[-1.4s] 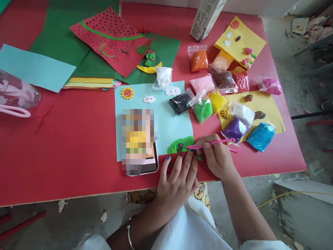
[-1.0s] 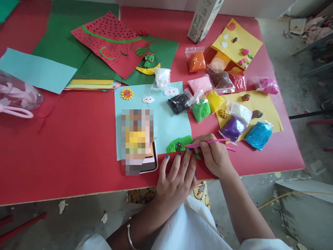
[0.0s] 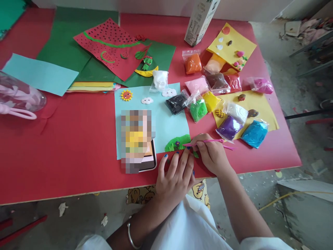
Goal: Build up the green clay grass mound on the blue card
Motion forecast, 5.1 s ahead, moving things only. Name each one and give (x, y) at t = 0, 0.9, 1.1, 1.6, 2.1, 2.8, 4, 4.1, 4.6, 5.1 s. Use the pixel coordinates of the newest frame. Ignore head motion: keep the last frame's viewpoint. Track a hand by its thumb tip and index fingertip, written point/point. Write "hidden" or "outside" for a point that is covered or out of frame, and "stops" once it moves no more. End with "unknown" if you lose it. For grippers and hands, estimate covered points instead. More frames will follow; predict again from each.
pink plastic clay knife: (203, 142) (204, 141) (204, 141) (204, 140) (217, 138) (200, 133) stops
small green clay piece: (196, 155) (196, 155) (196, 155) (196, 155) (196, 155) (196, 155) hidden hidden (203, 143) (200, 146)
left hand: (189, 169)/(192, 155) (190, 170)/(192, 155) (190, 170)/(192, 155) (189, 170)/(192, 154) (188, 170)/(194, 156) (185, 171)/(188, 159) (181, 146)/(184, 146) (181, 144)/(184, 145) (201, 157)/(203, 159) (200, 165)/(199, 154)
right hand: (198, 141)/(191, 146) (200, 139)/(193, 145) (199, 139)/(192, 145) (199, 139)/(193, 144) (211, 133)/(200, 132) (202, 151)/(198, 139) (194, 142)/(191, 142) (195, 141)/(191, 141) (213, 142)/(204, 137) (215, 152)/(204, 144)

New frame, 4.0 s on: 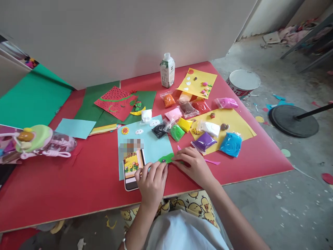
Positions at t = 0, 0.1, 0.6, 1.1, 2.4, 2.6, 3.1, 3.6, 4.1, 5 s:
left hand: (164, 165)/(166, 165) (164, 163)/(166, 164) (180, 173)/(182, 174) (186, 180)/(183, 170) (183, 200)/(184, 198) (183, 199)/(184, 197) (183, 197)/(187, 195) (184, 194)/(186, 192) stops
right hand: (175, 160)/(173, 160) (175, 159)/(173, 160) (189, 158)/(180, 155) (192, 167)/(180, 161) (177, 172)/(166, 166) (176, 172)/(167, 165) (177, 171)/(168, 165) (176, 172)/(169, 166) (178, 172)/(169, 166) (178, 172)/(171, 168)

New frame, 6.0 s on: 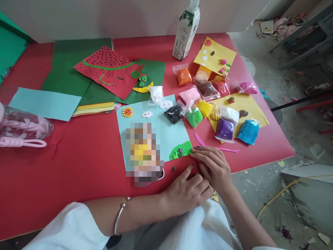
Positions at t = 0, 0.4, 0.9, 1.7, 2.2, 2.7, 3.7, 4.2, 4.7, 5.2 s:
small dark clay piece: (174, 169) (174, 169) (174, 169) (209, 178) (208, 175) (211, 182) (211, 177) (211, 178) (211, 178) (209, 175)
left hand: (207, 188)/(206, 186) (205, 193)/(204, 191) (210, 216)/(204, 215) (212, 183)/(210, 179) (211, 177)/(209, 179) (217, 185)/(211, 184) (215, 181)/(213, 179) (215, 182)/(214, 179) (214, 182)/(215, 179) (209, 177)/(209, 177)
right hand: (201, 160)/(191, 156) (209, 151)/(198, 144) (181, 170)/(173, 166) (211, 180)/(207, 182) (209, 175)/(205, 177) (211, 181)/(207, 182) (212, 176)/(210, 179) (213, 179)/(211, 180) (213, 179)/(211, 182) (212, 176)/(210, 179)

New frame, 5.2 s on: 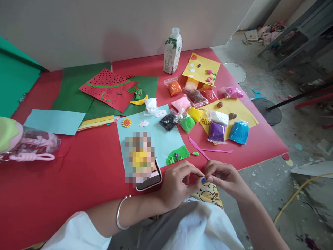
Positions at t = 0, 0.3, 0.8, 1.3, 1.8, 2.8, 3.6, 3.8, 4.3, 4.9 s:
left hand: (203, 178)/(204, 178) (205, 179)/(206, 177) (209, 184)/(202, 183) (205, 179)/(203, 178) (207, 180)/(209, 178) (200, 174)/(206, 172) stops
right hand: (206, 177)/(205, 181) (205, 177)/(203, 179) (204, 177)/(203, 179) (204, 177)/(203, 179) (205, 177)/(204, 179) (204, 174)/(201, 174) stops

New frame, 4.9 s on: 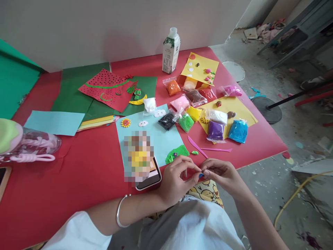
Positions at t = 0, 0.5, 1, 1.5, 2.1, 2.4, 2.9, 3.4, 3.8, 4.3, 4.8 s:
small dark clay piece: (202, 172) (199, 164) (197, 162) (198, 163) (200, 164) (200, 165) (199, 162) (196, 161) (200, 163) stops
left hand: (200, 174)/(201, 172) (197, 174)/(201, 173) (205, 172)/(200, 173) (200, 174)/(203, 177) (191, 169)/(193, 168) (190, 167)/(193, 164) (185, 159)/(187, 154) (192, 164)/(194, 159) (195, 166)/(204, 160) (195, 165)/(199, 163) (195, 165)/(202, 163)
right hand: (201, 172)/(199, 173) (202, 163)/(200, 163) (199, 163)/(197, 162) (201, 165)/(197, 164) (205, 165)/(200, 165) (205, 164)/(201, 165) (205, 163)/(199, 161) (203, 164)/(195, 163) (204, 166)/(197, 165) (201, 162)/(197, 166) (204, 166)/(197, 164)

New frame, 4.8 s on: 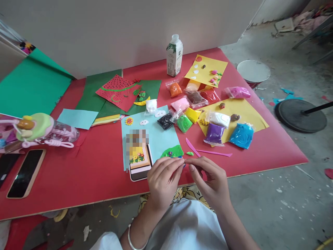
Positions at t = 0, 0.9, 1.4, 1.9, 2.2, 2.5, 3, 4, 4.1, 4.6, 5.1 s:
small dark clay piece: (185, 162) (183, 161) (183, 162) (182, 161) (183, 161) (186, 161) (190, 162) (187, 162) (186, 162) (180, 157) hidden
left hand: (181, 163)/(185, 161) (179, 164)/(184, 163) (179, 163)/(184, 162) (178, 163)/(184, 161) (179, 164)/(183, 162) (178, 165)/(182, 165) (180, 165)/(184, 163) (181, 164)/(185, 165) (182, 164)/(185, 163) (177, 172)/(181, 165) (181, 179)/(184, 167)
right hand: (190, 165)/(183, 163) (190, 165)/(184, 162) (190, 166)/(184, 164) (191, 165)/(182, 163) (192, 165)/(184, 162) (192, 165)/(186, 163) (196, 165)/(189, 163) (192, 165)/(189, 164) (188, 165)/(187, 164) (181, 155)/(180, 158) (176, 153)/(176, 157)

